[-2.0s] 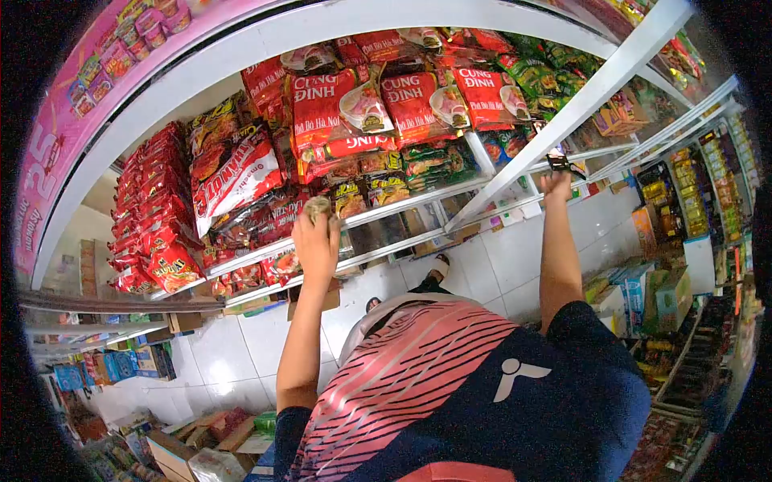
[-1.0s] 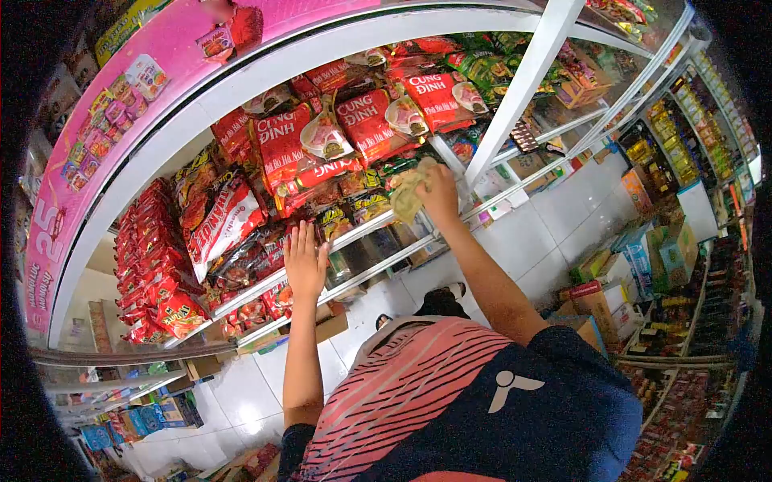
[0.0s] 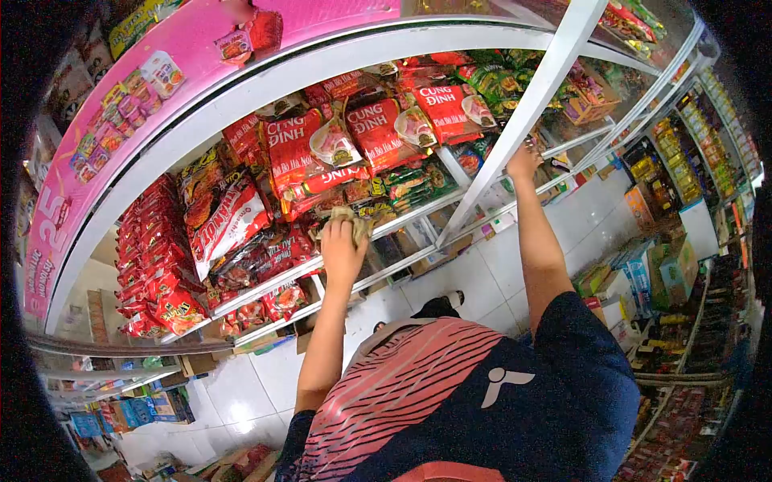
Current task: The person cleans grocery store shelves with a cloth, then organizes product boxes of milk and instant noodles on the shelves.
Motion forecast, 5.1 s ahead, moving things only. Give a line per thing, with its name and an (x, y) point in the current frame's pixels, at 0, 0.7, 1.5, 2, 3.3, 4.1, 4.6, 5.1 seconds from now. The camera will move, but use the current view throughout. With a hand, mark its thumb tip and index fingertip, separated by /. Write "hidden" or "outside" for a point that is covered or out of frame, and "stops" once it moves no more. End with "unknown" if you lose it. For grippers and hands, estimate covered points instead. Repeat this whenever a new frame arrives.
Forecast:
yellow-green cleaning cloth: (346, 222) (355, 228) (338, 230) (339, 231) (369, 211) (400, 204) (345, 216) (250, 275)
left hand: (362, 236)/(348, 224) (370, 242)/(357, 224) (343, 228)/(329, 217) (347, 223)/(329, 220) (337, 244)/(318, 224) (335, 243)/(317, 225) (363, 229)/(353, 215) (267, 278)/(251, 274)
right hand: (510, 150)/(519, 144) (404, 235)/(404, 218) (380, 232)/(376, 212) (377, 234)/(375, 212) (370, 219)/(371, 201) (400, 208)/(401, 193) (458, 230)/(452, 230) (513, 133)/(519, 123)

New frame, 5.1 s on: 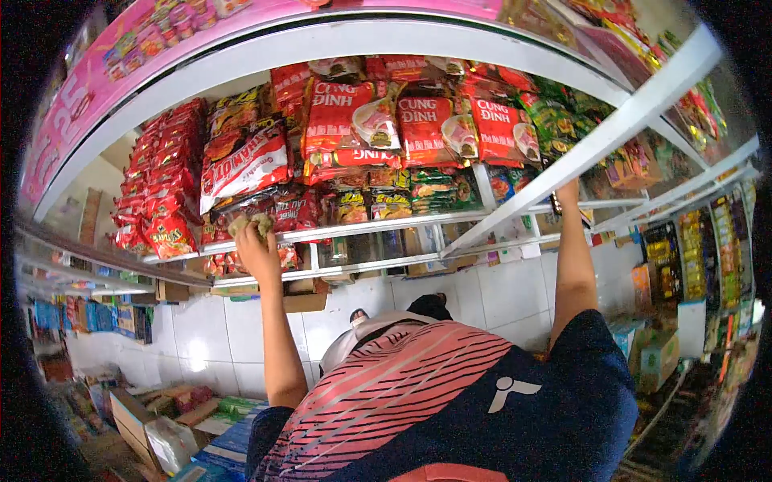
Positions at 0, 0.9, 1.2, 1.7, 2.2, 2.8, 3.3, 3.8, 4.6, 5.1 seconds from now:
yellow-green cleaning cloth: (251, 224) (289, 231) (252, 241) (323, 237) (266, 225) (452, 192) (344, 207) (321, 219) (260, 231) (270, 227)
left hand: (267, 233)/(253, 223) (274, 231)/(280, 222) (231, 233)/(239, 230) (298, 222)/(306, 228) (269, 223)/(260, 217) (345, 213)/(337, 191) (375, 217)/(369, 196) (332, 205)/(319, 192) (273, 219)/(255, 210) (281, 215)/(262, 204)
right hand: (552, 174)/(560, 166) (372, 211)/(374, 202) (376, 213)/(375, 201) (374, 215)/(374, 202) (373, 214)/(374, 200) (454, 202)/(461, 193) (451, 236)/(445, 229) (562, 203)/(557, 210) (523, 204)/(534, 202) (540, 198)/(555, 194)

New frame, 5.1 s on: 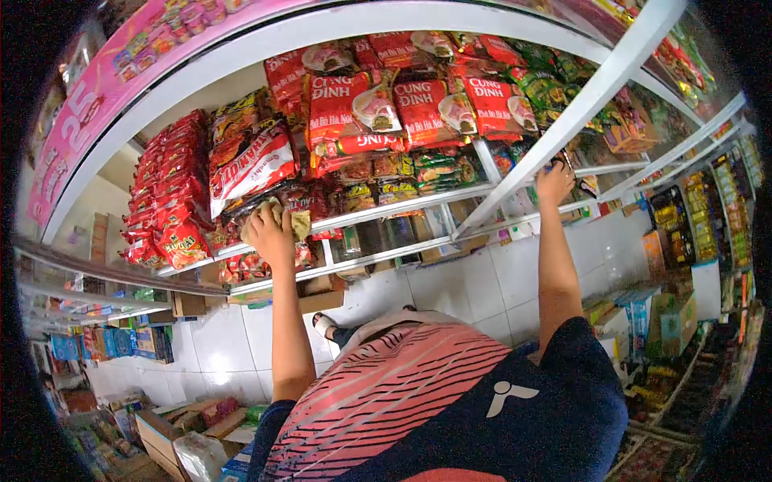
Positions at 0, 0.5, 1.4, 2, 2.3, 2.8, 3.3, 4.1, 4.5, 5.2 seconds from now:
yellow-green cleaning cloth: (282, 223) (245, 245) (335, 210) (392, 190) (411, 186) (455, 175) (474, 163) (382, 177) (424, 169) (351, 197)
left hand: (292, 209)/(272, 201) (252, 234)/(232, 229) (345, 205)/(331, 189) (310, 217)/(300, 202) stops
right hand: (543, 167)/(556, 162) (549, 159)/(571, 152) (394, 238)/(395, 208) (398, 190)/(404, 173) (420, 178)/(423, 167) (448, 178)/(457, 167) (466, 174)/(468, 162) (389, 199)/(376, 186) (424, 180)/(418, 171) (383, 201)/(373, 185)

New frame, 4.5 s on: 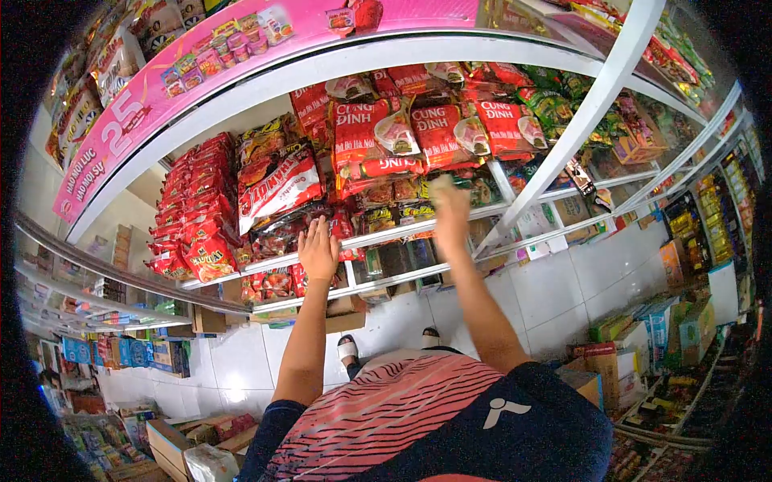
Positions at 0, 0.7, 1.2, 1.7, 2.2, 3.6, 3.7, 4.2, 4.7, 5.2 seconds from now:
yellow-green cleaning cloth: (442, 189) (374, 217) (381, 214) (442, 191) (459, 189) (394, 206) (355, 222) (319, 232) (374, 219) (336, 225)
left hand: (332, 236)/(323, 221) (332, 236)/(323, 218) (332, 237)/(325, 222) (332, 237)/(324, 219) (331, 237)/(322, 216) (332, 239)/(323, 222) (333, 243)/(320, 224) (289, 278)/(270, 255) stops
right hand: (442, 199)/(437, 191) (404, 221)/(395, 206) (384, 222)/(388, 209) (438, 198)/(447, 183) (455, 193)/(460, 179) (392, 216)/(396, 202) (349, 236)/(351, 220) (322, 244)/(315, 230) (369, 229)/(375, 218) (334, 236)/(335, 225)

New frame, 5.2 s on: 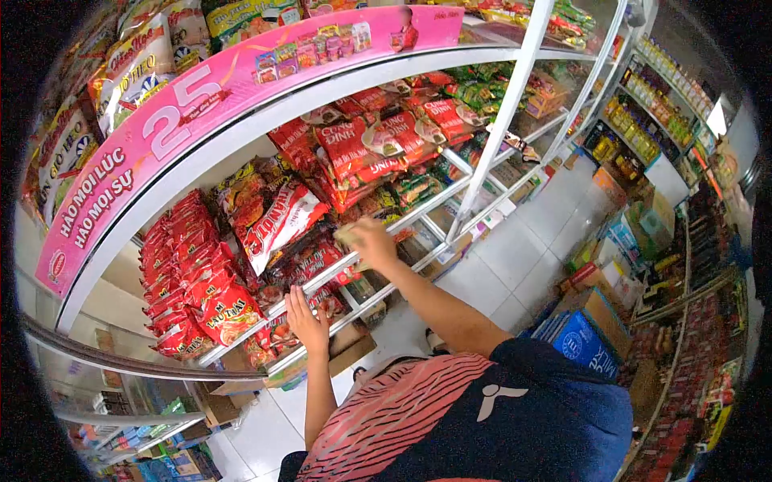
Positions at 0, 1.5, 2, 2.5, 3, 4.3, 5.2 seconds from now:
yellow-green cleaning cloth: (350, 234) (381, 212) (430, 179) (431, 175) (433, 182) (422, 176) (445, 165)
left hand: (317, 309)/(297, 287) (320, 305)/(299, 285) (322, 304)/(300, 283) (368, 242)/(348, 229) (370, 243)/(346, 229) unknown
right hand: (350, 244)/(348, 234) (377, 225)/(376, 210) (435, 183)/(428, 179) (433, 184)/(429, 183) (433, 188)/(430, 175) (417, 177)/(421, 173) (447, 168)/(442, 163)

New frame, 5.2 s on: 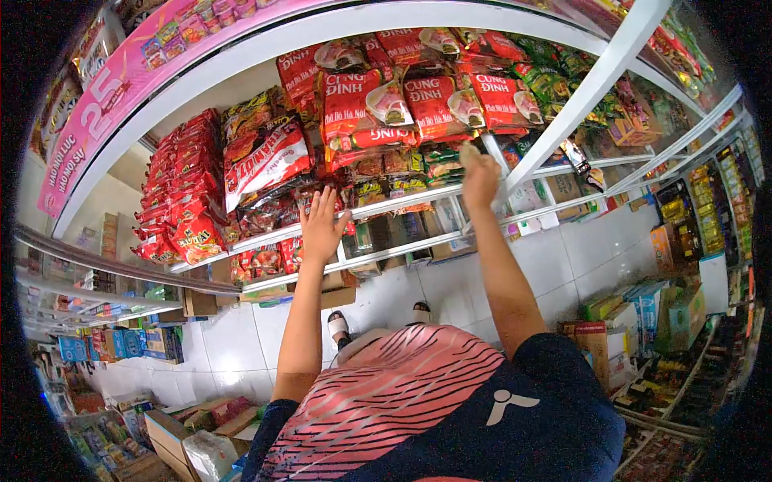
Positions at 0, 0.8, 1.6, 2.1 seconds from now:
yellow-green cleaning cloth: (470, 157) (314, 199) (161, 258) (42, 180)
left hand: (348, 214)/(331, 190) (299, 247)/(279, 228) (171, 254)/(159, 250) (54, 180)/(40, 187)
right hand: (470, 161)/(468, 152) (337, 205)/(320, 196) outside outside

